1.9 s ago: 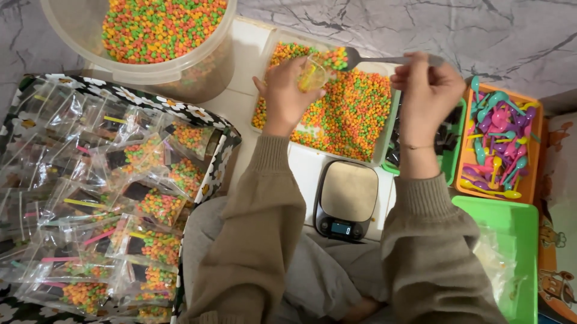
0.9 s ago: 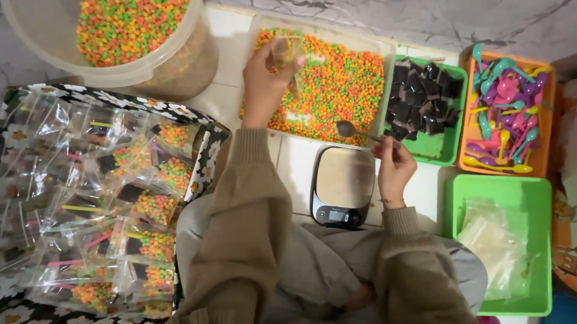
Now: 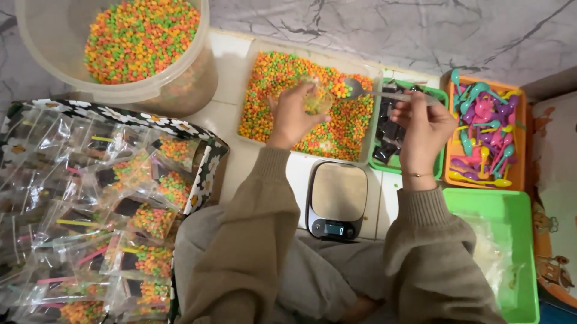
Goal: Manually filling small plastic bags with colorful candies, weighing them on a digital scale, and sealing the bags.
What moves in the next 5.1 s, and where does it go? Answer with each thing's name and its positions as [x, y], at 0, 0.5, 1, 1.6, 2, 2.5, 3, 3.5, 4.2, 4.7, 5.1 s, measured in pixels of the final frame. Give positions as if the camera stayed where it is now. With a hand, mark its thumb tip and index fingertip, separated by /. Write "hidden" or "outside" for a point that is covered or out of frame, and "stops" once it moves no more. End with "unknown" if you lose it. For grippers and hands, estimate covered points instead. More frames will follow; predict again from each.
metal spoon: [379, 94] [377, 147] [336, 154] stops
small clear bag of candies with a yellow spoon: [316, 101] [316, 100] [343, 116] [354, 192] [335, 204] [333, 207] [333, 207] [332, 205] [384, 228] [396, 176] [394, 175]
left hand: [331, 124]/[317, 91] [330, 113]/[321, 98] [351, 132]/[342, 105] [341, 163]/[327, 106] [292, 215]/[266, 171] [291, 209]/[271, 175] [291, 213]/[276, 180] [296, 216]/[286, 183] [380, 229]/[384, 189] [398, 195]/[388, 154] [397, 193]/[387, 154]
right hand: [418, 93]/[409, 94] [405, 152]/[395, 156] [378, 158]/[394, 137] [381, 205]/[379, 199] [358, 215]/[359, 211] [389, 211]/[388, 207] [379, 216]/[377, 211] [357, 213]/[359, 210] [388, 226]/[394, 220] [432, 155]/[436, 150] [426, 145]/[429, 142]

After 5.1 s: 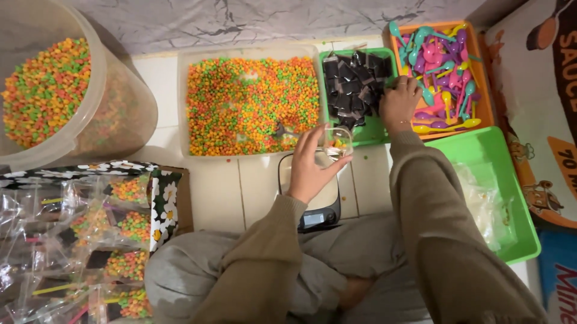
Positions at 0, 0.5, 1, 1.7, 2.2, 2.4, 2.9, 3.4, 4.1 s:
small clear bag of candies with a yellow spoon: [335, 145] [337, 154] [336, 162] [339, 164] [339, 174] [333, 174] [341, 174] [344, 172] [348, 174]
small dark sauce sachet: hidden [399, 109] [351, 151] hidden hidden hidden [343, 164] [345, 164] [347, 168]
left hand: [352, 159]/[328, 124] [353, 162]/[330, 125] [356, 167]/[337, 129] [353, 164]/[344, 132] [350, 162]/[347, 157] [337, 150]/[334, 149] [349, 153]/[346, 148] [351, 156]/[351, 151] [352, 159]/[352, 155]
right hand: [383, 95]/[386, 91] [410, 110]/[404, 111] [352, 144]/[353, 140] [353, 150]/[357, 147] [352, 169]/[353, 165] [362, 158]/[341, 165] [353, 160]/[351, 158] [355, 158]/[359, 153] [354, 163]/[358, 159]

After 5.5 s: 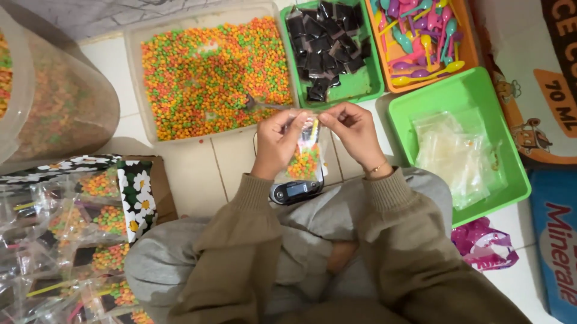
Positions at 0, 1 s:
small clear bag of candies with a yellow spoon: [305, 151] [279, 145]
small dark sauce sachet: [307, 134] [274, 131]
left hand: [306, 117]/[311, 120] [265, 129]/[265, 121]
right hand: [320, 118]/[324, 117] [353, 121]/[345, 121]

